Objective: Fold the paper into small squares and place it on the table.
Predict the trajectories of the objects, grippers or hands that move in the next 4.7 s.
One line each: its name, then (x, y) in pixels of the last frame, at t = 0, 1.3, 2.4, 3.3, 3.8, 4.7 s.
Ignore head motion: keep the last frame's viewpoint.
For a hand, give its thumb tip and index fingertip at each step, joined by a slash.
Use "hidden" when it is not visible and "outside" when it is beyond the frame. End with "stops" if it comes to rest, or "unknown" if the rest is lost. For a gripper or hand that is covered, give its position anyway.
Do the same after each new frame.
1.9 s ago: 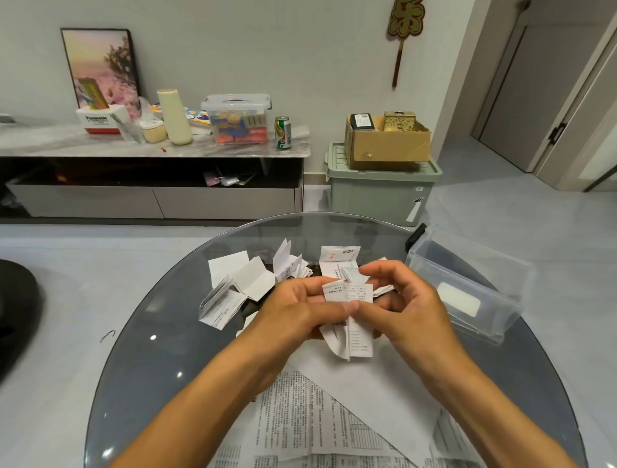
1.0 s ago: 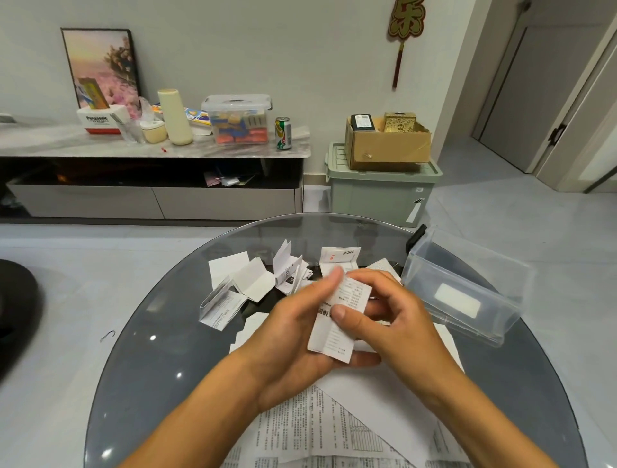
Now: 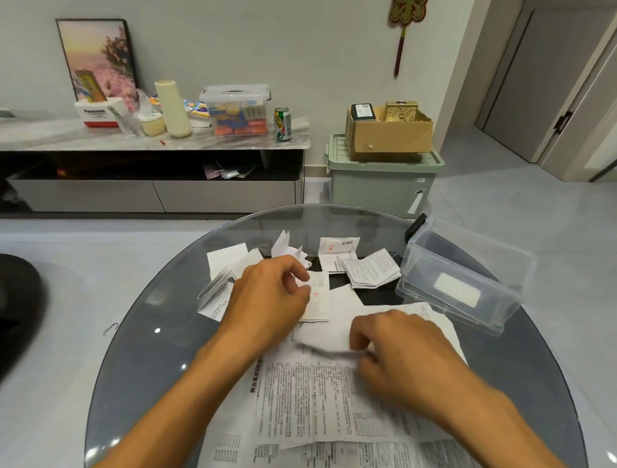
receipt with red stamp: (314, 296) (324, 245) stops
thin pinkish-white paper: (333, 326) (357, 297) (311, 290) hidden hidden hidden
plain white paper: hidden (363, 356) (335, 315) (359, 294) (352, 300) (309, 289)
left hand: (306, 283)/(309, 279) (348, 294)/(333, 255) (305, 298)/(309, 284) (321, 277)/(326, 252) (355, 301)/(335, 260) (310, 301)/(306, 269)
right hand: (358, 344)/(350, 338) (360, 299)/(364, 260) (348, 341)/(345, 331) (391, 284)/(374, 281) (357, 292)/(361, 266) (338, 433)/(317, 371)

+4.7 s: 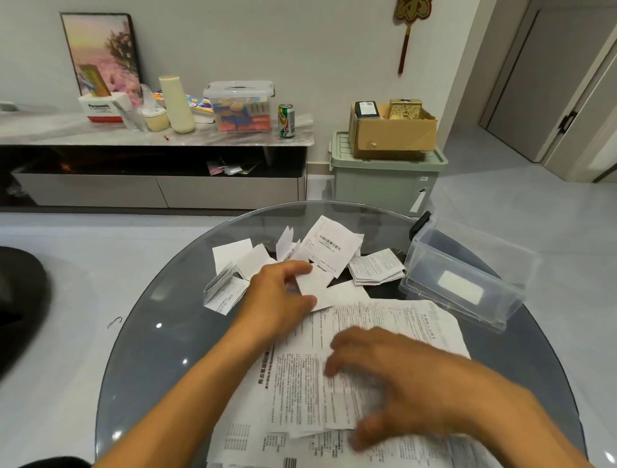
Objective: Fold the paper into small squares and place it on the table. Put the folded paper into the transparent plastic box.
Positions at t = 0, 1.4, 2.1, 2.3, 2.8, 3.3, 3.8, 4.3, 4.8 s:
plain white paper: (314, 285) hidden (324, 276) stops
printed instruction leaflet: (323, 376) (377, 283) (381, 311) (371, 294) (349, 296) (350, 286) (352, 285) (474, 233) (490, 263)
left hand: (315, 297)/(312, 265) (327, 268)/(329, 241) (288, 202)/(334, 233) (358, 291)/(349, 251) (347, 260)/(352, 269) (331, 291)/(353, 276) (340, 292)/(351, 284) (348, 291)/(363, 280) (333, 289)/(351, 280)
right hand: (344, 424)/(322, 365) (424, 245)/(447, 229) (395, 278)/(382, 266) (391, 279)/(375, 256) (366, 282)/(362, 271) (368, 290)/(368, 283) (368, 303)/(356, 289) (486, 229)/(488, 231) (502, 243)/(503, 257)

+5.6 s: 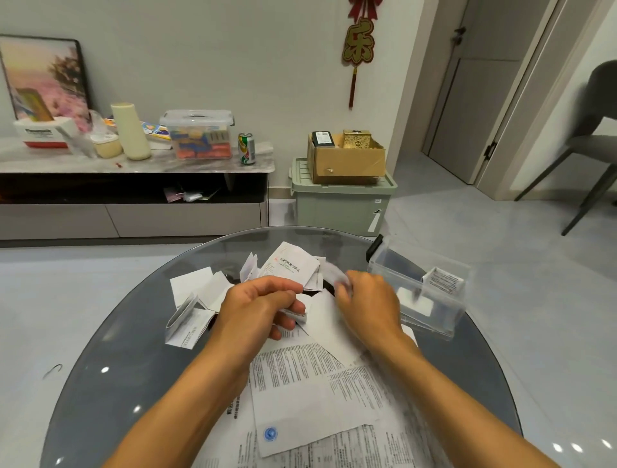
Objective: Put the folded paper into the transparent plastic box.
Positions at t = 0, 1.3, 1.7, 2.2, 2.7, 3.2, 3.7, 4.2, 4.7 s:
printed instruction leaflet: (443, 284) (443, 279) (425, 290) (436, 280) (434, 292) (433, 298) (429, 299) (429, 295) (434, 299)
folded printed leaflet: (335, 276) (470, 229) (466, 262) (462, 270) (464, 259) (458, 285) (456, 281) (458, 279) (459, 294)
left hand: (290, 300)/(304, 292) (427, 269)/(431, 262) (418, 264)/(422, 274) (424, 278)/(435, 269) (429, 279)/(434, 279) (427, 281)/(433, 289) (427, 281)/(435, 284) (421, 276)/(431, 283) (427, 280)/(428, 279)
right hand: (343, 279)/(348, 296) (473, 231)/(484, 216) (470, 262)/(463, 261) (466, 269)/(458, 270) (481, 246)/(468, 228) (458, 269)/(449, 267) (477, 278)/(444, 269) (468, 267)/(456, 269) (471, 274)/(440, 274)

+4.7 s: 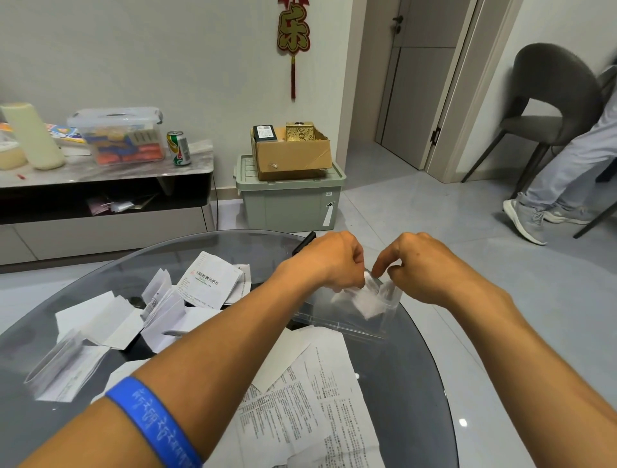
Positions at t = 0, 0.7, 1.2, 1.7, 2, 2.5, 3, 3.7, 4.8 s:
plain white paper: (193, 322) (191, 329) (190, 334) (206, 298) (280, 258) (400, 247) (401, 255) (397, 256) (398, 259)
left hand: (357, 278)/(358, 277) (280, 300)/(286, 307) (167, 328)/(188, 296) (208, 292)/(210, 298) (270, 279)/(277, 280) (358, 271)/(351, 261) (354, 279)/(359, 281) (364, 281)/(365, 284) (369, 275)/(360, 274)
right hand: (399, 267)/(369, 270) (310, 293)/(289, 308) (258, 378)/(246, 343) (243, 341)/(243, 319) (284, 265)/(276, 262) (406, 251)/(407, 245) (409, 251)/(412, 240) (407, 253)/(410, 244) (404, 250)/(406, 243)

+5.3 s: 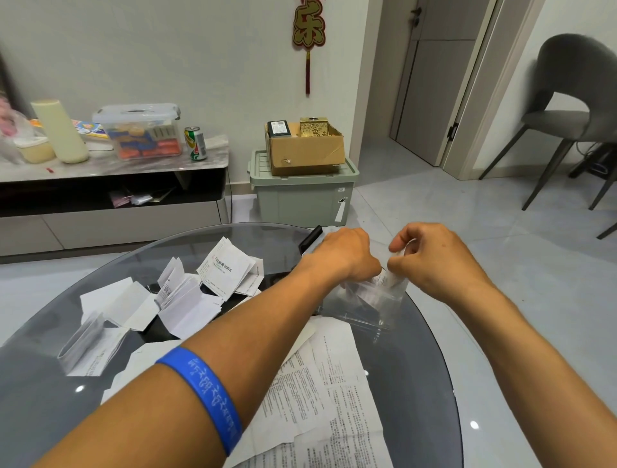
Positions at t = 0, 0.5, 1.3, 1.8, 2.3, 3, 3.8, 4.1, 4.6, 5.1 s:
plain white paper: (389, 277) (379, 285) (388, 292) (375, 249) (353, 239) (375, 259) (341, 274) (344, 277) (314, 279) (314, 279)
printed instruction leaflet: (366, 290) (362, 290) (363, 294) hidden hidden hidden hidden hidden (331, 284) (331, 284)
folded printed leaflet: hidden hidden hidden hidden (402, 236) (391, 272) hidden hidden (354, 298) (354, 298)
left hand: (368, 263)/(357, 262) (369, 269)/(366, 273) (396, 276)/(373, 283) (362, 236)/(354, 254) (344, 233)/(334, 251) (367, 265)/(374, 253) (341, 253)/(347, 244) (343, 255)/(344, 254) (243, 262)/(247, 271) (165, 308)/(157, 274)
right hand: (391, 265)/(389, 260) (391, 274)/(379, 272) (403, 271)/(391, 266) (399, 241)/(396, 237) (424, 241)/(423, 228) (394, 265)/(383, 266) (379, 275)/(374, 266) (382, 266)/(373, 266) (328, 254)/(318, 260) (258, 335)/(256, 339)

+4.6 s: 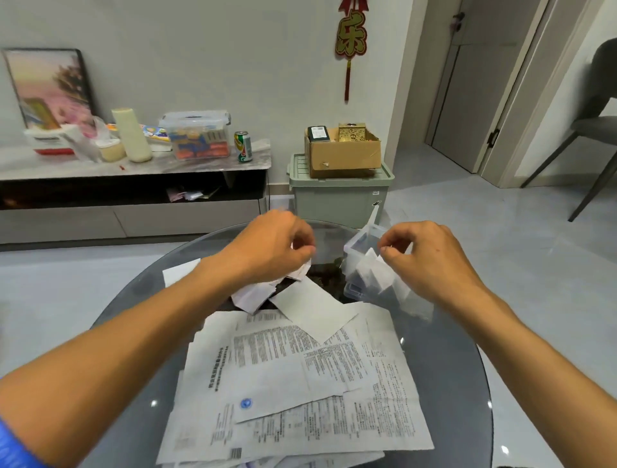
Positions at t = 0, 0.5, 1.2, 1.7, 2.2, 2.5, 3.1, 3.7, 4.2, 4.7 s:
thin pinkish-white paper: (255, 294) (255, 294) (285, 265) (292, 282) (307, 304) (307, 304) (307, 304) (307, 304) (309, 258) (336, 256)
small folded printed slip: hidden hidden hidden (341, 257) (364, 261) (367, 276) (415, 250) hidden hidden hidden
left hand: (306, 247)/(308, 255) (236, 283)/(230, 255) (268, 258)/(272, 250) (277, 275)/(277, 270) (345, 255)/(347, 255) (351, 258)/(354, 255) (310, 272)/(317, 275) (283, 319)/(307, 289) (311, 264)/(313, 268) (345, 265)/(347, 270)
right hand: (379, 244)/(370, 249) (314, 310)/(311, 314) (314, 260)/(313, 261) (348, 262)/(335, 253) (365, 266)/(359, 252) (363, 259)/(363, 262) (417, 231)/(410, 235) (402, 257)/(400, 264) (353, 252)/(359, 255) (356, 259)/(350, 254)

